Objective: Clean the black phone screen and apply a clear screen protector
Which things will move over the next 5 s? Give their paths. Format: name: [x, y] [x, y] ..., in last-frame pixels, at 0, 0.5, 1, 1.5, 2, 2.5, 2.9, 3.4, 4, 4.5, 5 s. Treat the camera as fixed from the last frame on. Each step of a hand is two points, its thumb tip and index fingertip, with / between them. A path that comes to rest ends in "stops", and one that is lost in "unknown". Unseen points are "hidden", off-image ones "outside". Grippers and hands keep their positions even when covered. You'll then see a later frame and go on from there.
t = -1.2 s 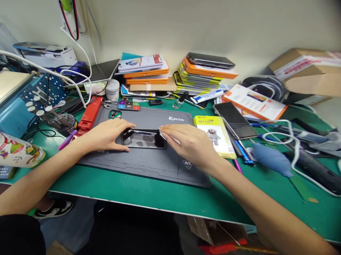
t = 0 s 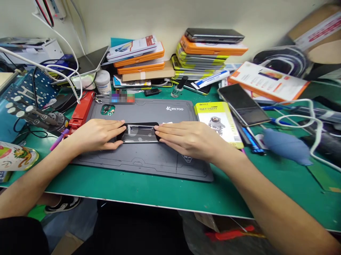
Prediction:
white cleaning wipe: [167, 125] [168, 126] [168, 126] [168, 126] [169, 126] [171, 134] [170, 130] [171, 132] [171, 132] [170, 132] [153, 130]
clear screen protector: [140, 132] [140, 133] [140, 132] [140, 131] [141, 129] [137, 116] [139, 125] [139, 123] [134, 109] stops
left hand: [121, 141]/[128, 131] [121, 141]/[128, 131] [121, 139]/[127, 130] [120, 139]/[127, 130] [118, 135]/[127, 129] [113, 103]/[117, 108] [124, 141]/[124, 119] [123, 138]/[126, 121] [114, 106]/[118, 111] [110, 108]/[113, 95] [125, 144]/[121, 127]
right hand: [163, 139]/[152, 137] [164, 141]/[153, 139] [163, 140]/[154, 138] [162, 140]/[154, 138] [165, 134]/[154, 134] [168, 124]/[165, 119] [160, 134]/[157, 119] [167, 123]/[157, 113] [164, 121]/[156, 108] [168, 129]/[166, 126] [161, 133]/[157, 135]

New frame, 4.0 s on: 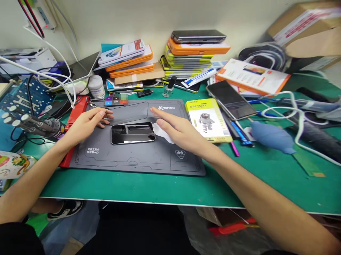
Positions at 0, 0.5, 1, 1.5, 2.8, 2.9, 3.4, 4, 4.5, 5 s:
white cleaning wipe: [163, 132] [162, 132] [146, 131] [143, 129] [136, 132] [136, 129] [135, 126] [134, 137] [128, 141] [130, 133]
left hand: [108, 111]/[112, 115] [104, 113]/[107, 100] [121, 146]/[116, 130] [121, 146]/[117, 131] [120, 146]/[114, 133] [121, 146]/[114, 132] [121, 146]/[115, 133] [122, 147]/[116, 134] [122, 147]/[117, 133] [122, 147]/[117, 131]
right hand: [155, 122]/[148, 110] [161, 129]/[159, 126] [153, 133]/[150, 135] [146, 143]/[143, 127] [132, 156]/[136, 130] [134, 149]/[135, 126] [135, 144]/[135, 124] [136, 157]/[132, 132] [131, 161]/[126, 135] [135, 152]/[130, 127]

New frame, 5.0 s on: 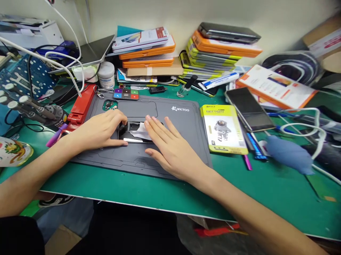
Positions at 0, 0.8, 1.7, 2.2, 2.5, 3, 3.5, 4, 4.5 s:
white cleaning wipe: [141, 131] [140, 137] [135, 130] [126, 124] [124, 131] [119, 131] [119, 126] [137, 124] [154, 134]
left hand: [128, 144]/[125, 127] [128, 144]/[125, 126] [130, 144]/[125, 125] [99, 103]/[103, 121] [104, 105]/[103, 124] [106, 105]/[104, 124] [107, 106]/[103, 124] [107, 107]/[103, 123] [110, 110]/[103, 125]
right hand: [144, 152]/[141, 124] [143, 162]/[138, 141] [138, 157]/[131, 134] [127, 150]/[125, 128] [124, 162]/[121, 135] [117, 160]/[115, 135] [113, 158]/[118, 130] [133, 154]/[134, 130] [153, 162]/[152, 134]

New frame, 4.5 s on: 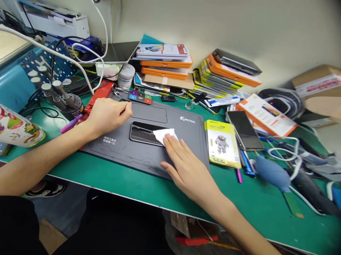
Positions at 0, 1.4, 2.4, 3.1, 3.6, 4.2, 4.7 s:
white cleaning wipe: [165, 135] [162, 126] [154, 132] [143, 131] [136, 128] [131, 122] [139, 126]
right hand: [159, 161]/[163, 135] [153, 151]/[157, 125] [142, 158]/[149, 132] [130, 155]/[137, 131] [124, 151]/[131, 128] [118, 146]/[127, 123] [124, 153]/[133, 128]

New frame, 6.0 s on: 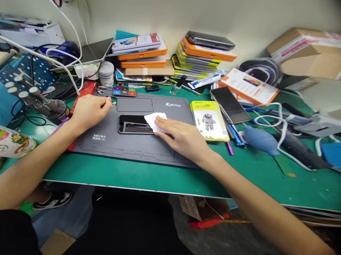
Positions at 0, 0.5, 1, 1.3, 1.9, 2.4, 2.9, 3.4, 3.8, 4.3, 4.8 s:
white cleaning wipe: [155, 121] [179, 108] stops
clear screen protector: [135, 104] [135, 104] [134, 105] [134, 104] [134, 99] [143, 115] [144, 119] [141, 122] [145, 114] [143, 123] [141, 124]
left hand: [110, 99]/[102, 114] [118, 110]/[116, 101] [119, 112]/[120, 92] [120, 112]/[120, 91] [118, 107]/[124, 85] [130, 123]/[139, 105] [124, 124]/[128, 127] [123, 127]/[122, 125] [130, 97]/[128, 104] [128, 112]/[129, 111] [122, 129]/[132, 110]
right hand: [158, 130]/[152, 122] [187, 108]/[184, 94] [171, 124]/[173, 97] [170, 124]/[176, 95] [170, 123]/[172, 97] [206, 94]/[166, 108] [205, 101]/[165, 117] [191, 104]/[166, 116] [176, 114]/[169, 109] [159, 129]/[155, 112] [157, 132]/[153, 114]

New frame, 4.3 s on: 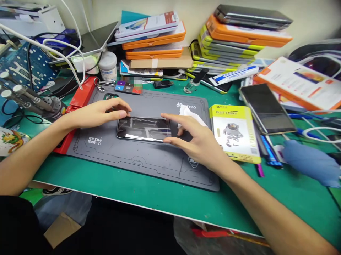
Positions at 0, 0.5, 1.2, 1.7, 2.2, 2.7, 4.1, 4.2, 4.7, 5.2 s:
left hand: [127, 115]/[130, 112] [119, 133]/[134, 111] [120, 132]/[133, 110] stops

